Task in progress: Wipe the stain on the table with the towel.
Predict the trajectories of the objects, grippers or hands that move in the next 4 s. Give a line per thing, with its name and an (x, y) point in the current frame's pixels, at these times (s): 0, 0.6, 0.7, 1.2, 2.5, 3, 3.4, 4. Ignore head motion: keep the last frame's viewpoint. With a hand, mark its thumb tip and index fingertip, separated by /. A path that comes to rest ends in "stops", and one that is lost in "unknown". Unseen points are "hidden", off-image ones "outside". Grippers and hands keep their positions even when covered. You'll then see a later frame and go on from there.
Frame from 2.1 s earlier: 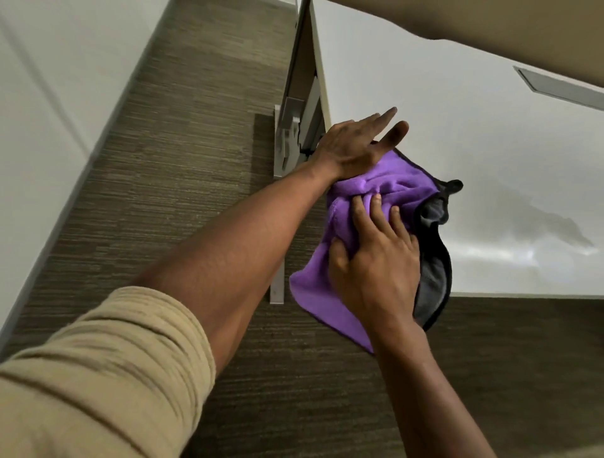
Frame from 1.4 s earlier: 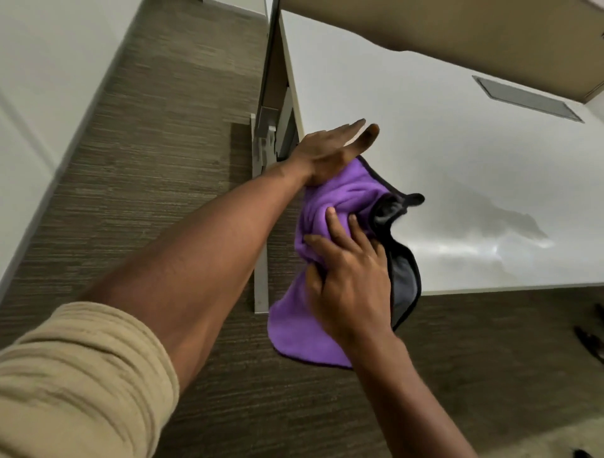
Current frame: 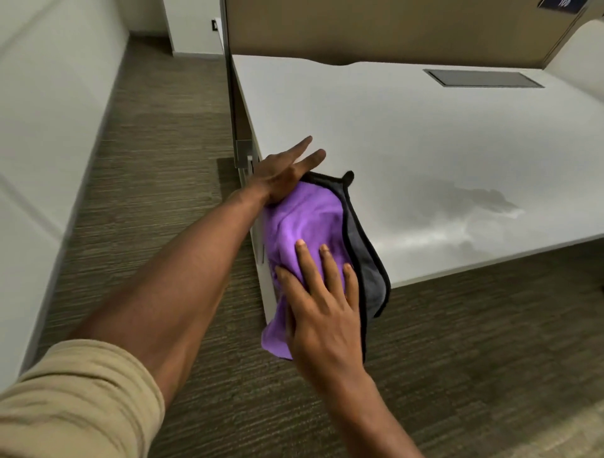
purple towel with black trim: (319, 255) (392, 239) (388, 238) (330, 251) (389, 259) (359, 264) (399, 262) (356, 268)
left hand: (323, 151)/(313, 139) (326, 171)/(316, 150) (325, 172)/(314, 151) (323, 172)/(317, 150) (320, 170)/(319, 162) (319, 172)/(319, 164) (319, 170)/(319, 163) (318, 167)/(319, 163)
right hand: (291, 309)/(283, 275) (394, 270)/(402, 241) (384, 268)/(392, 243) (295, 297)/(301, 266) (385, 250)/(438, 258) (345, 272)/(387, 290) (359, 262)/(407, 259) (275, 246)/(307, 209)

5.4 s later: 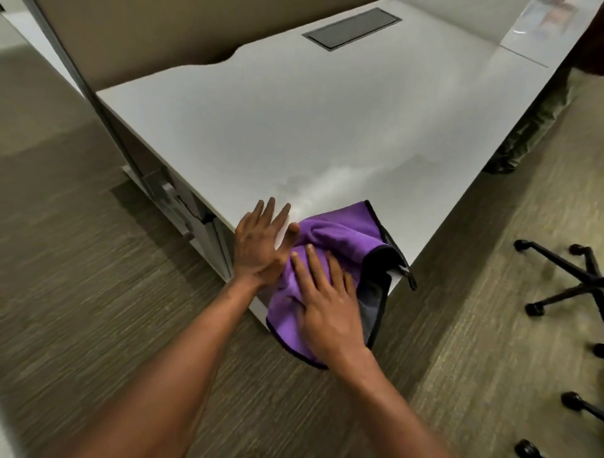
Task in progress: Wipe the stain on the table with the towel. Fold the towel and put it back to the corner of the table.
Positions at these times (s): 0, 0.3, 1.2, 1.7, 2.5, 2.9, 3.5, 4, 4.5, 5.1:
purple towel with black trim: (335, 269) (347, 271) (334, 254) (345, 267) (369, 231) (358, 194) (362, 220) (364, 229) (372, 221) (376, 218)
left hand: (296, 225)/(286, 200) (304, 228)/(289, 197) (305, 227)/(283, 192) (297, 222)/(284, 193) (296, 223)/(284, 197) (296, 226)/(286, 199) (295, 226)/(281, 198) (314, 202)/(290, 184) (395, 271)/(363, 276) (389, 277)/(373, 273)
right hand: (295, 298)/(304, 255) (299, 302)/(317, 260) (279, 282)/(293, 245) (313, 302)/(324, 261) (353, 272)/(343, 227) (328, 196)/(334, 167) (327, 249)/(342, 208) (389, 200)/(377, 191) (415, 190)/(399, 181) (413, 173)/(401, 168)

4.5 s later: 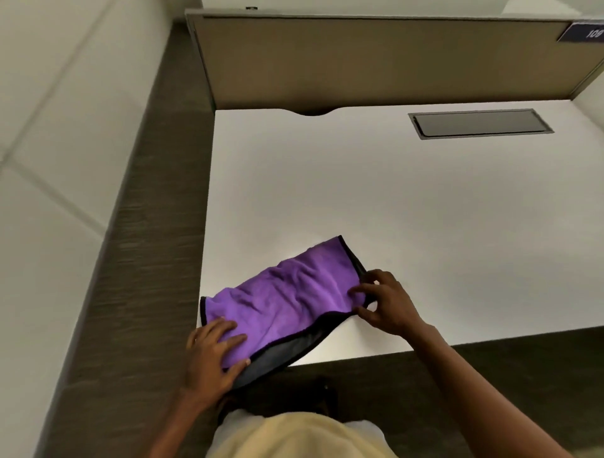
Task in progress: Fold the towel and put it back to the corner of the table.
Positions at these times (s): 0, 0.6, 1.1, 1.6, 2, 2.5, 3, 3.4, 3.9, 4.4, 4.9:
purple towel with black trim: (285, 307) (289, 308) (294, 305) (294, 304) (293, 298) (304, 299) (292, 291) (293, 284) (268, 277) (257, 264) (256, 245)
left hand: (252, 357)/(244, 342) (244, 357)/(246, 345) (244, 383)/(249, 363) (244, 390)/(248, 364) (226, 352)/(229, 338) (193, 302)/(199, 292) (205, 250)/(209, 250) (224, 254)/(218, 262) (275, 235)/(272, 231) (265, 249)/(262, 218) (241, 215)/(252, 199)
right hand: (354, 311)/(350, 292) (372, 295)/(364, 282) (371, 296)/(371, 289) (368, 291)/(367, 284) (366, 314)/(363, 284) (392, 262)/(390, 256) (383, 255)/(373, 249) (358, 243)/(366, 249) (287, 233)/(284, 217) (268, 231)/(273, 217) (283, 219)/(300, 188)

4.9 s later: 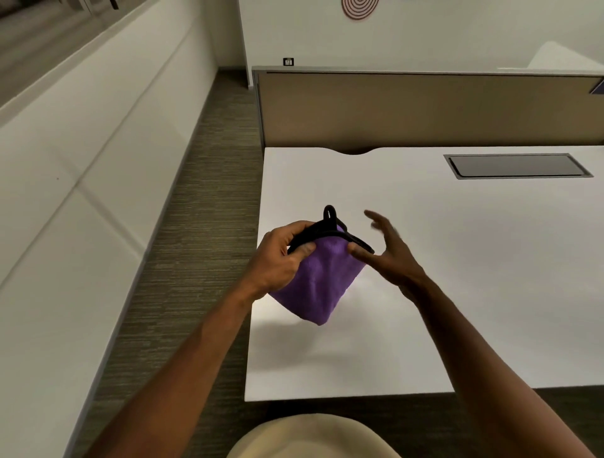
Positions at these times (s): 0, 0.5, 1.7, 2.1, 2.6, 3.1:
purple towel with black trim: (321, 272) (325, 289) (312, 202) (301, 153) (299, 162) (293, 155)
left hand: (312, 244)/(323, 229) (302, 280)/(291, 258) (278, 191)/(285, 188) (273, 146)/(277, 141) (280, 173)/(276, 165) (273, 170)/(272, 164)
right hand: (347, 249)/(358, 221) (347, 262)/(345, 263) (342, 194)/(331, 188) (320, 157)/(318, 145) (318, 174)/(320, 167) (311, 159)/(316, 157)

